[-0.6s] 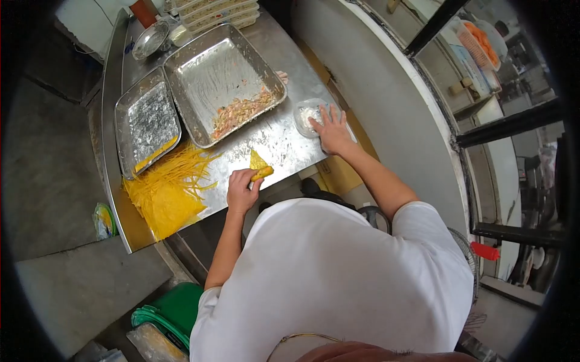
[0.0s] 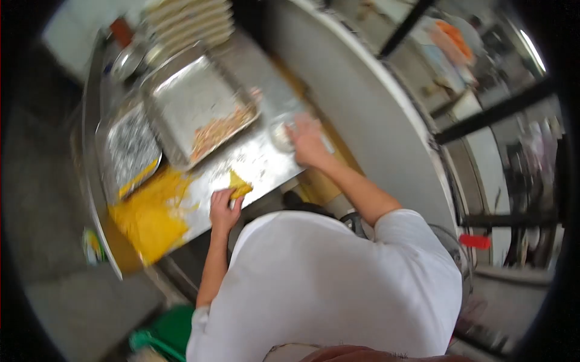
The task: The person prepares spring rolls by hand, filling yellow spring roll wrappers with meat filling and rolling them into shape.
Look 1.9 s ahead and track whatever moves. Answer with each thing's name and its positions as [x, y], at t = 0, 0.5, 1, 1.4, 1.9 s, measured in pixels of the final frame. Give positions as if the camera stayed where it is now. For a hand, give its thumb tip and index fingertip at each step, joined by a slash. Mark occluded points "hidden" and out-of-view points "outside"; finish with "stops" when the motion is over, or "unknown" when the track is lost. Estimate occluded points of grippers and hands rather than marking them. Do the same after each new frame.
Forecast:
yellow spring roll: [240, 189] [241, 191] [236, 189] [232, 181] [229, 172]
left hand: [241, 197]/[234, 189] [240, 198]/[234, 191] [239, 195]/[234, 188] [234, 187]/[229, 180] [228, 176]/[223, 167]
right hand: [300, 148]/[287, 125] [250, 178]/[231, 184] [249, 196]/[239, 187] [242, 185]/[236, 177] [239, 177]/[229, 164]

